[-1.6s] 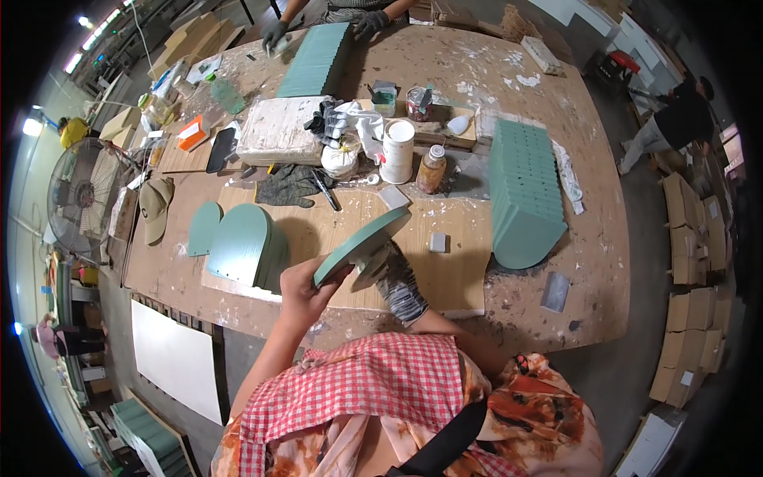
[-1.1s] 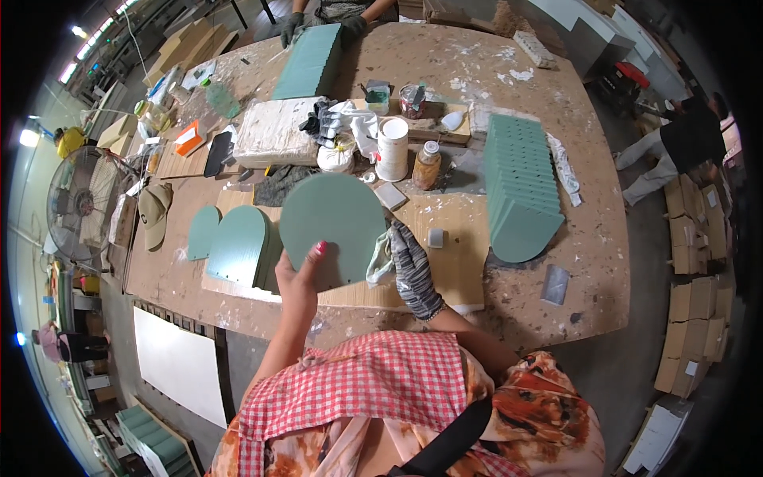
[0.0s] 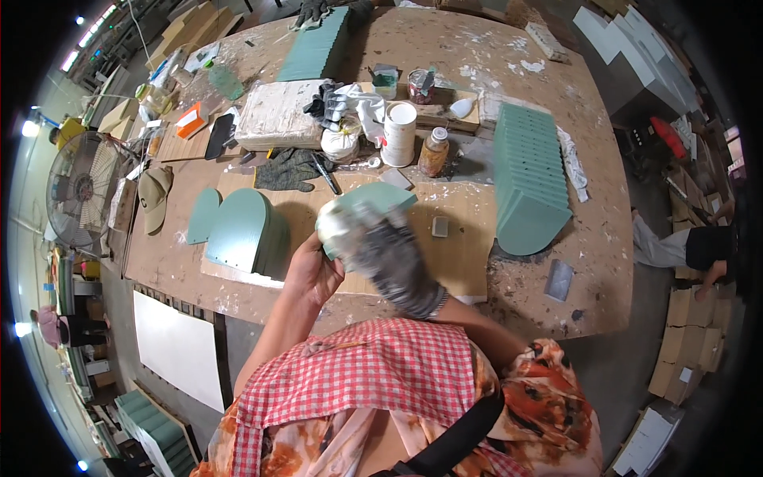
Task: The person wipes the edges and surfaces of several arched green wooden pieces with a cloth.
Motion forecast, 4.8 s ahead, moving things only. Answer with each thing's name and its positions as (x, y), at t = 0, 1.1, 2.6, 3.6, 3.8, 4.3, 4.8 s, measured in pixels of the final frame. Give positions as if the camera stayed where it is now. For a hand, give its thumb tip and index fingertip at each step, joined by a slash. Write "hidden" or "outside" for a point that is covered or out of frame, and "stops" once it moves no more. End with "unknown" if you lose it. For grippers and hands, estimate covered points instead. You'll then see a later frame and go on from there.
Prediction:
arched green wooden piece: (372, 207) (375, 216) (395, 214) (384, 237) (377, 223) (360, 219) (355, 235)
stained white cloth: (341, 227) (426, 251) (336, 188) (434, 203) (447, 155) (418, 199) (416, 242)
left hand: (325, 227)/(343, 223) (296, 228)/(310, 214) (332, 231)/(365, 222) (353, 249)/(368, 245) (341, 233)/(356, 225) (324, 232)/(338, 220) (320, 240)/(334, 227)
right hand: (359, 254)/(342, 228) (424, 225)/(415, 210) (349, 232)/(342, 193) (448, 197)/(445, 176) (447, 183)/(446, 152) (426, 232)/(416, 206) (429, 235)/(412, 222)

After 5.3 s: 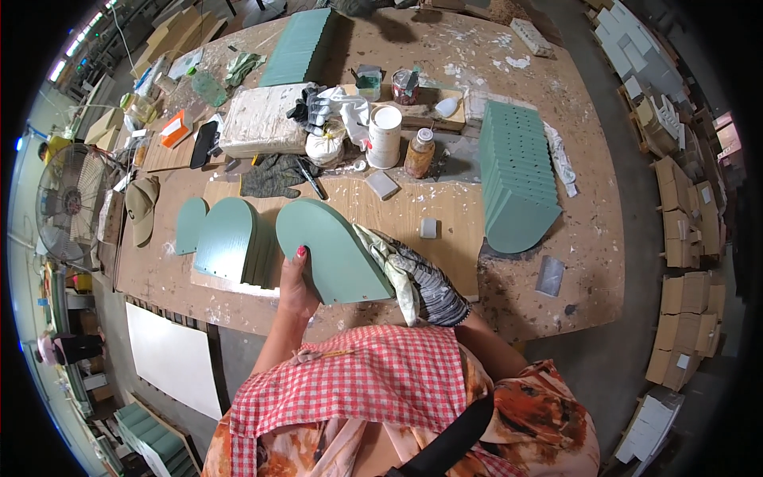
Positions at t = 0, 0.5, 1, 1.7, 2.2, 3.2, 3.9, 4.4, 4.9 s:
arched green wooden piece: (331, 253) (334, 252) (338, 254) (338, 263) (325, 233) (334, 246) (352, 279) (345, 254) (338, 266)
stained white cloth: (391, 267) (390, 255) (369, 214) (358, 222) (387, 266) (403, 248) (395, 257) (395, 204) (347, 212)
left hand: (302, 250)/(311, 235) (314, 264)/(304, 247) (325, 272)/(317, 256) (335, 274)/(329, 260) (298, 240)/(290, 228) (298, 263)/(315, 264) (318, 297)/(322, 272) (327, 282)/(324, 270) (335, 286)/(329, 275)
right hand: (399, 260)/(378, 244) (396, 253)/(382, 228) (391, 249)/(379, 213) (383, 253)/(371, 218) (384, 260)/(377, 240) (400, 228)/(389, 222) (384, 246)/(377, 250) (411, 207)/(405, 180) (352, 243)/(342, 218)

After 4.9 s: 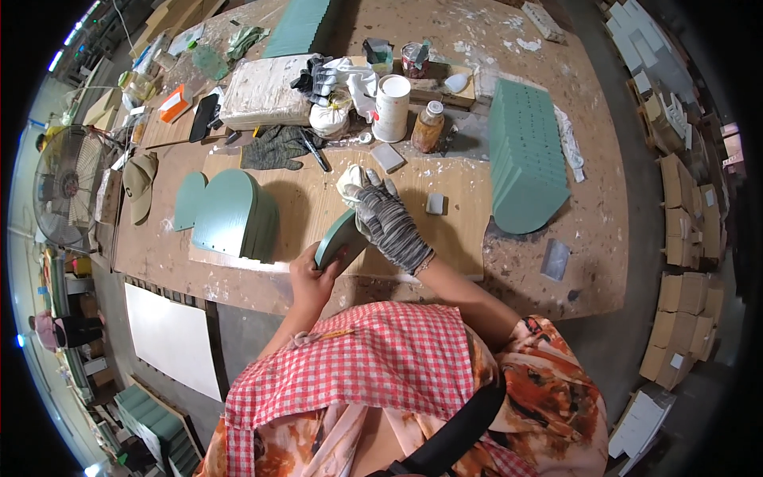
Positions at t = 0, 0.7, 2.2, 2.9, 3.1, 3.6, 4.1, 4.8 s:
arched green wooden piece: (341, 240) (357, 231) (352, 230) (358, 214) (352, 204) (352, 215) (348, 218) (355, 216)
stained white cloth: (352, 184) (398, 178) (473, 162) (445, 107) (367, 148) (369, 179) (355, 172) (381, 160)
amber plastic bottle with white cap: (428, 126) (428, 126) (464, 119) (434, 135) (430, 131) stops
left hand: (338, 261)/(331, 249) (342, 261)/(337, 250) (337, 256)/(332, 238) (344, 235)/(344, 213) (350, 223)/(344, 201) (349, 234)/(349, 213) (356, 228)/(353, 213) (346, 238)/(346, 219)
right hand: (356, 216)/(346, 190) (409, 181)/(398, 173) (485, 139)/(479, 137) (444, 106)/(447, 96) (377, 164)/(374, 152) (374, 187)/(368, 176) (358, 200)/(348, 177) (383, 182)/(376, 162)

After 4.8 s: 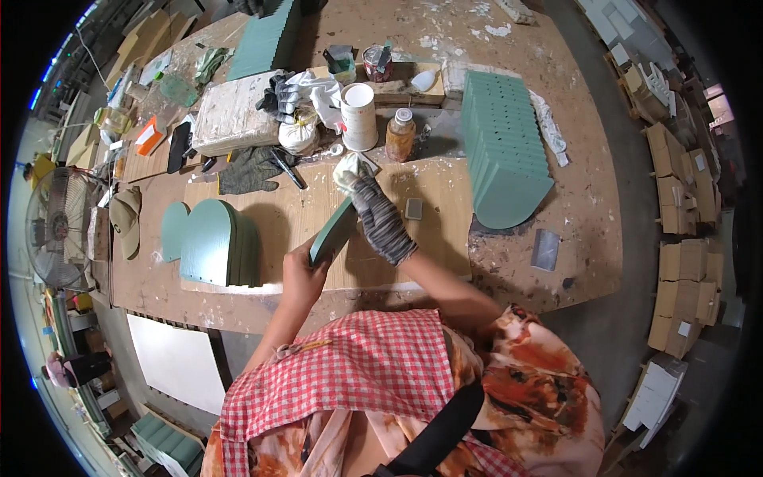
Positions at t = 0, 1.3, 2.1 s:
arched green wooden piece: (334, 230) (288, 240) (205, 238)
stained white cloth: (352, 172) (377, 227) (394, 236)
left hand: (326, 254)/(324, 236) (229, 248)/(235, 239) (198, 188)/(196, 188)
right hand: (357, 194)/(348, 175) (386, 215)/(377, 204) (404, 225)/(386, 212)

